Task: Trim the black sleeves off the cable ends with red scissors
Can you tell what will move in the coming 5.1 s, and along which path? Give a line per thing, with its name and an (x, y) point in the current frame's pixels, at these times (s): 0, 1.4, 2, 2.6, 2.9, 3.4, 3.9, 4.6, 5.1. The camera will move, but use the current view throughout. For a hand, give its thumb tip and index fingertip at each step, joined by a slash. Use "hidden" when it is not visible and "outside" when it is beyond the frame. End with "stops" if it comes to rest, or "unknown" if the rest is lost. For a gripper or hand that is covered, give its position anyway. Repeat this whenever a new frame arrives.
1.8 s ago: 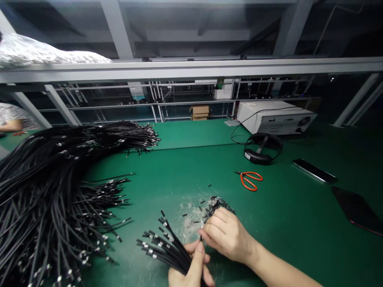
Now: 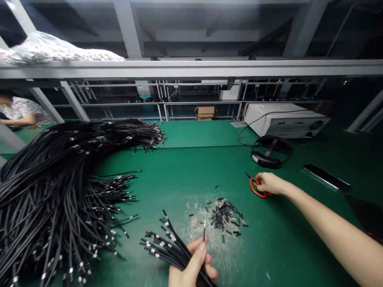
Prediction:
small bundle of black cables: (181, 257) (196, 251) (199, 251) (200, 248) (200, 243) (215, 237) (215, 238) (215, 242) (207, 246)
red-handled scissors: (257, 186) (238, 234) (238, 236) (240, 237) (246, 222) (251, 215) (252, 213) (249, 216) (235, 228)
left hand: (207, 242)/(206, 238) (221, 236)/(218, 238) (222, 237)/(221, 238) (221, 236)/(221, 235) (221, 231)/(221, 230) (241, 234)/(231, 233) unknown
right hand: (259, 188)/(256, 183) (233, 229)/(230, 226) (237, 228)/(234, 232) (235, 230)/(233, 228) (231, 218)/(226, 208) (234, 215)/(231, 202) (237, 215)/(231, 201) (237, 218)/(229, 207) (223, 227)/(223, 210)

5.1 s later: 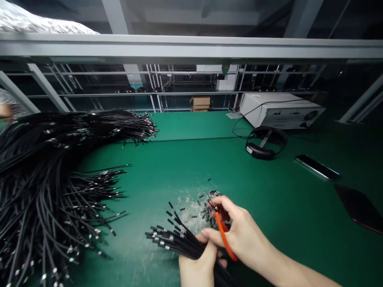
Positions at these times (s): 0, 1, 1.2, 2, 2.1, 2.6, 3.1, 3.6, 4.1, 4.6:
small bundle of black cables: (193, 248) (180, 243) (181, 238) (183, 237) (183, 237) (184, 238) (188, 226) (188, 215) stops
red-handled scissors: (223, 229) (213, 229) (232, 220) (225, 222) (225, 222) (225, 226) (229, 208) (224, 202) (220, 205) (214, 215)
left hand: (219, 229)/(217, 240) (206, 230)/(206, 231) (206, 225)/(204, 223) (206, 224)/(204, 221) (206, 224)/(205, 221) (207, 225)/(205, 223) (212, 219)/(211, 222) (207, 212)/(207, 213) (204, 215)/(204, 219) (206, 212)/(207, 214)
right hand: (210, 227)/(212, 208) (210, 222)/(202, 212) (219, 220)/(215, 207) (214, 225)/(220, 218) (215, 224)/(220, 218) (216, 224)/(225, 222) (213, 200)/(214, 197) (208, 196)/(210, 192) (204, 200)/(206, 194) (206, 204)/(203, 196)

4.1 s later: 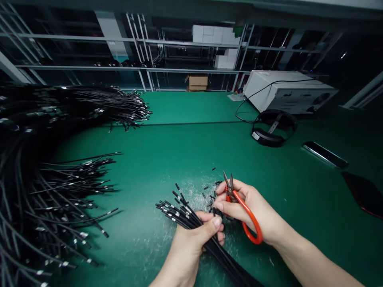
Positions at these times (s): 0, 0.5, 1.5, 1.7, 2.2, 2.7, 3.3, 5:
small bundle of black cables: (194, 224) (195, 222) (197, 222) (196, 223) (196, 221) (199, 221) (200, 221) (198, 236)
red-handled scissors: (240, 207) (232, 220) (240, 213) (238, 210) (243, 206) (245, 212) (240, 208) hidden
left hand: (218, 219)/(217, 222) (221, 216)/(221, 217) (221, 218)/(216, 212) (221, 218)/(215, 212) (223, 218)/(219, 213) (223, 219)/(218, 217) (224, 218)/(219, 216) (221, 231)/(218, 220)
right hand: (218, 202)/(218, 192) (219, 204)/(215, 195) (226, 215)/(235, 208) (228, 209)/(237, 207) (223, 200)/(222, 198) (222, 204)/(222, 210) (228, 204)/(226, 198) unknown

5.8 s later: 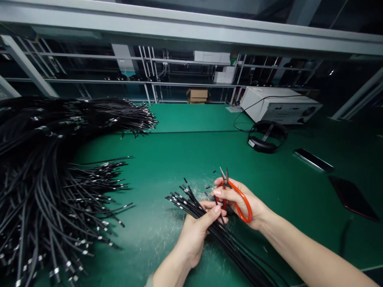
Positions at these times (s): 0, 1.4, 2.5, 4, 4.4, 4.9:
red-handled scissors: (235, 196) (238, 207) (235, 210) (233, 195) (226, 194) (231, 194)
right hand: (217, 191)/(216, 184) (224, 203)/(225, 194) (222, 208)/(233, 204) (214, 193)/(213, 196) (207, 193)/(210, 197) (213, 190)/(214, 194)

